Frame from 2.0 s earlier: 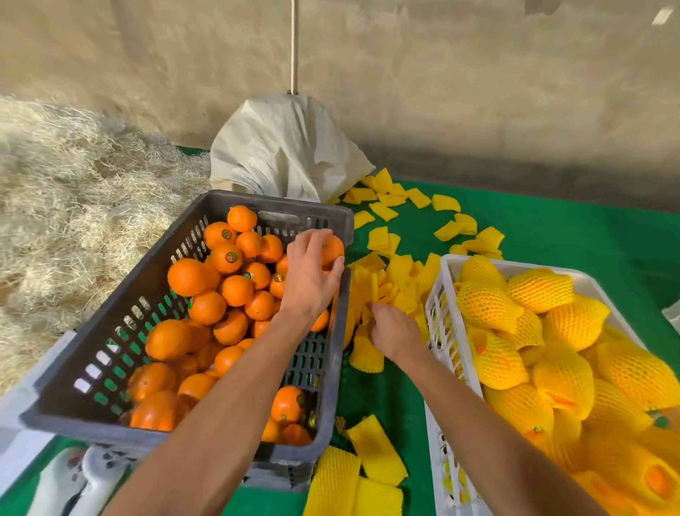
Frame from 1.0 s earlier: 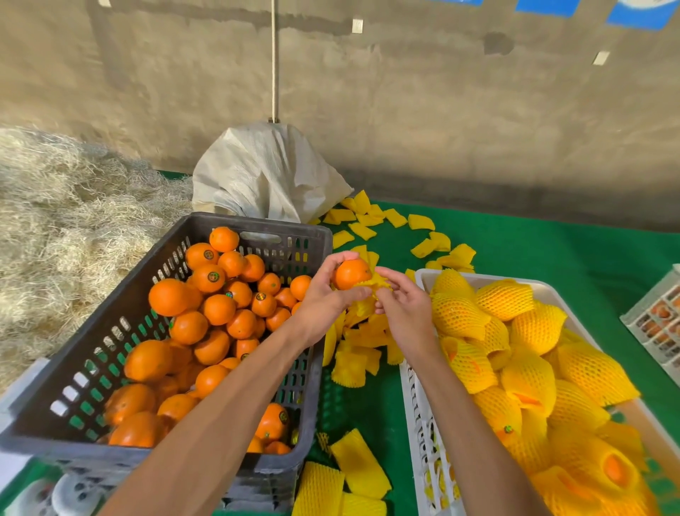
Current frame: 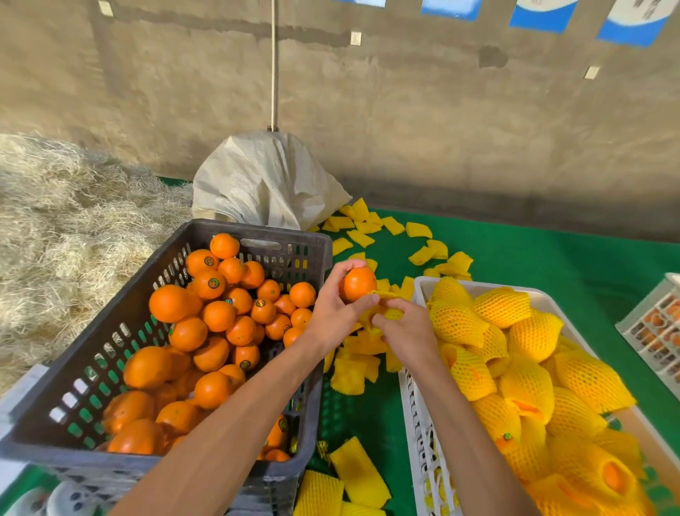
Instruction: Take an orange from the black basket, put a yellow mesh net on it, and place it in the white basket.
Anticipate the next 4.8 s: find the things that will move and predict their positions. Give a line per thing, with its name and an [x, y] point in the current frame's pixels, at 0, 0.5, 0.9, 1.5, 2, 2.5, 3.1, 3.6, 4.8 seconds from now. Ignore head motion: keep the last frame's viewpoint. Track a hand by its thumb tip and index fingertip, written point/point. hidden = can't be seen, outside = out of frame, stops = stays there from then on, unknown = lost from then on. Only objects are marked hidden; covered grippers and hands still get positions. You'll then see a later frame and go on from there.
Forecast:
orange: [358, 284] [366, 275] [390, 310] [381, 303] [354, 287] [356, 284] [448, 312] [532, 338] [532, 338]
yellow mesh net: [382, 306] [382, 312] [393, 294] [399, 304] [365, 289] [360, 287] [515, 320] [532, 341] [532, 341]
left hand: [379, 296]/[366, 265] [369, 274]/[366, 274] [387, 292]/[395, 298] [398, 304]/[380, 293] [375, 292]/[354, 269] [359, 286]/[348, 267] [304, 300]/[300, 296] [292, 379]/[281, 350] [291, 305]/[278, 281]
right hand: [372, 312]/[377, 301] [367, 322]/[404, 296] [369, 333]/[394, 291] [384, 328]/[393, 287] [363, 314]/[369, 266] [355, 315]/[378, 257] [451, 306]/[476, 288] [357, 368]/[360, 342] [350, 318]/[343, 314]

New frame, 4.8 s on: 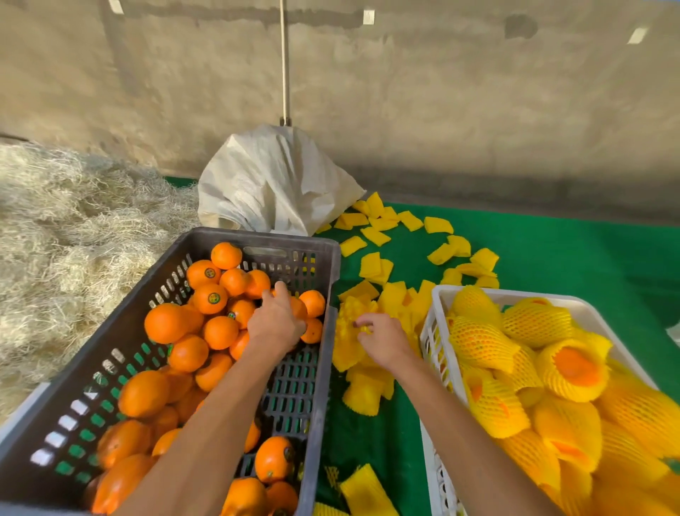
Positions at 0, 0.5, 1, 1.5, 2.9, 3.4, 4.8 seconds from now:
orange: [294, 310] [328, 284] [333, 292] [335, 303] [382, 336] [359, 310] [386, 315]
yellow mesh net: [360, 317] [368, 296] [371, 313] [374, 334] [378, 317] [374, 301] [385, 300]
left hand: [296, 320]/[282, 293] [349, 289]/[317, 271] [345, 293]/[328, 284] [350, 310]/[343, 286] [387, 323]/[387, 334] [380, 324]/[344, 294] [364, 310]/[366, 283]
right hand: [361, 334]/[354, 327] [378, 293]/[375, 288] [381, 303]/[370, 315] [380, 332]/[374, 355] [375, 357]/[386, 316] [365, 346]/[380, 303] [381, 335]/[403, 308]

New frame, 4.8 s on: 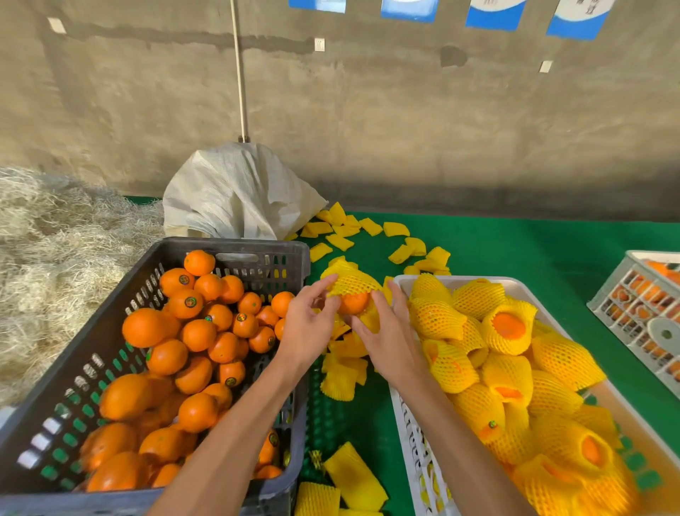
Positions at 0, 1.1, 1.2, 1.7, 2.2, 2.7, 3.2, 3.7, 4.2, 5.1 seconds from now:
orange: [354, 298] [366, 302] [374, 304] [439, 364] [453, 380] hidden hidden hidden hidden hidden
yellow mesh net: [352, 285] [367, 298] [374, 300] [448, 368] [453, 381] hidden hidden hidden hidden hidden
orange: hidden hidden hidden hidden hidden hidden hidden [243, 317] [314, 270] [314, 289]
yellow mesh net: hidden hidden hidden hidden hidden hidden [348, 335] [352, 302] [340, 274] [349, 290]
left hand: [334, 293]/[334, 271] [368, 301]/[346, 288] [380, 301]/[353, 282] [451, 365]/[440, 338] [429, 358]/[425, 353] [263, 325]/[252, 310] [220, 331]/[214, 308] [249, 322]/[228, 301] [312, 256]/[321, 268] [313, 275]/[325, 279]
right hand: [351, 315]/[367, 291] [381, 298]/[392, 288] [397, 297]/[397, 307] [459, 265]/[457, 296] [414, 298]/[413, 318] [342, 353]/[340, 340] [344, 344]/[353, 327] [339, 311]/[342, 306] [334, 270]/[338, 272] [350, 293]/[351, 295]

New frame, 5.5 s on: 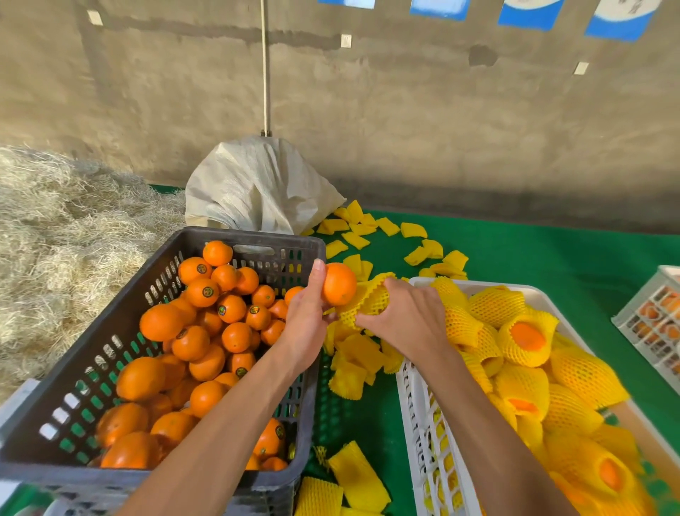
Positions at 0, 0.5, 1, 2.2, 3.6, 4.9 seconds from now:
orange: [338, 284] [336, 288] [341, 296] [361, 312] [320, 286] [378, 303]
yellow mesh net: [368, 300] [366, 298] [366, 299] [356, 288] [319, 283] [379, 301]
left hand: [321, 262]/[347, 275] [341, 277]/[346, 280] [360, 289]/[359, 292] [369, 305]/[360, 315] [322, 287]/[312, 279] [380, 288]/[380, 289]
right hand: [353, 312]/[387, 289] [352, 319]/[375, 268] [353, 324]/[372, 264] [348, 329]/[365, 292] [324, 304]/[333, 257] [379, 274]/[390, 276]

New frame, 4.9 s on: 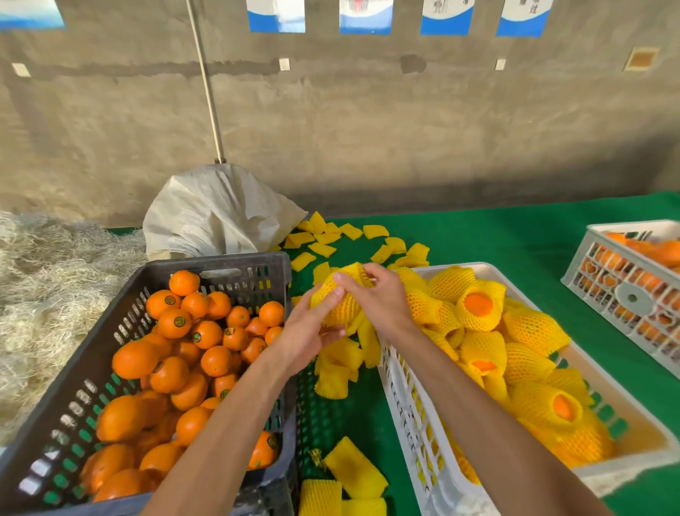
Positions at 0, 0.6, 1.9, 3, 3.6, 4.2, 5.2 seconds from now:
orange: [340, 298] [448, 349] [518, 395] stops
yellow mesh net: [341, 296] [449, 350] [518, 393] stops
orange: hidden hidden [236, 334] [308, 292] [299, 294] [312, 298] [348, 319]
yellow mesh net: hidden hidden [341, 347] [321, 280] [335, 294] [347, 309] [343, 302]
left hand: [338, 284]/[342, 286] [424, 345]/[438, 332] [225, 364]/[246, 339] [291, 277]/[301, 270] [320, 291]/[306, 279] [330, 298]/[312, 278] [354, 315]/[354, 321]
right hand: [336, 271]/[348, 272] [347, 260]/[351, 273] [335, 341]/[343, 351] [323, 281]/[325, 275] [346, 286]/[344, 284] [335, 315]/[345, 299] [337, 341]/[350, 307]

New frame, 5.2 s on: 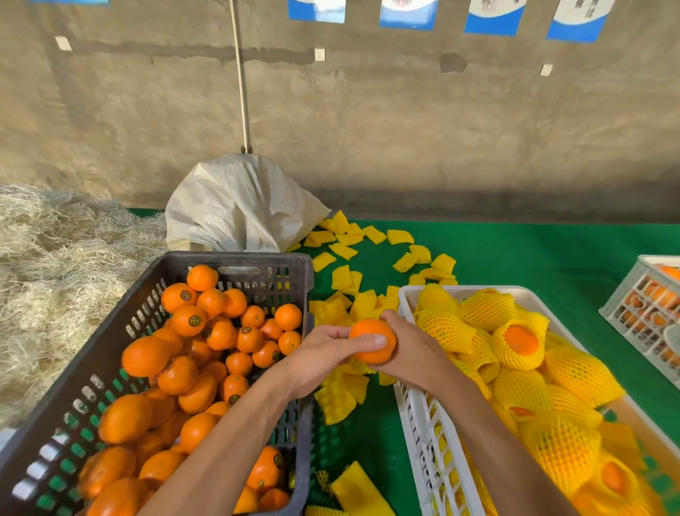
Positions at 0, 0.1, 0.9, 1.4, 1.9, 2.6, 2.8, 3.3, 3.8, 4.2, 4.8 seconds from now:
orange: [373, 340] [369, 334] [345, 318] [365, 317] [360, 309] [490, 422] stops
yellow mesh net: [367, 317] [371, 356] [350, 307] [363, 310] [360, 305] [490, 422] stops
orange: hidden hidden hidden hidden hidden hidden hidden [254, 333] [267, 315] [307, 279] [329, 290]
yellow mesh net: hidden hidden hidden hidden hidden hidden hidden hidden [331, 310] [340, 275] [358, 300]
left hand: [385, 343]/[380, 344] [383, 332]/[375, 340] [355, 332]/[332, 302] [340, 312]/[335, 285] [386, 326]/[361, 305] [348, 296]/[354, 294] [263, 311]/[263, 302] [244, 356]/[252, 318] [281, 319]/[261, 321] [309, 270]/[318, 288] [327, 287]/[334, 293]
right hand: [360, 363]/[376, 326] [361, 360]/[374, 322] [353, 347]/[359, 294] [364, 324]/[377, 297] [396, 305]/[385, 289] [385, 289]/[388, 308] [355, 337]/[350, 330] [314, 358]/[314, 335] [326, 326]/[324, 307] [333, 285]/[342, 282] [358, 302]/[354, 300]

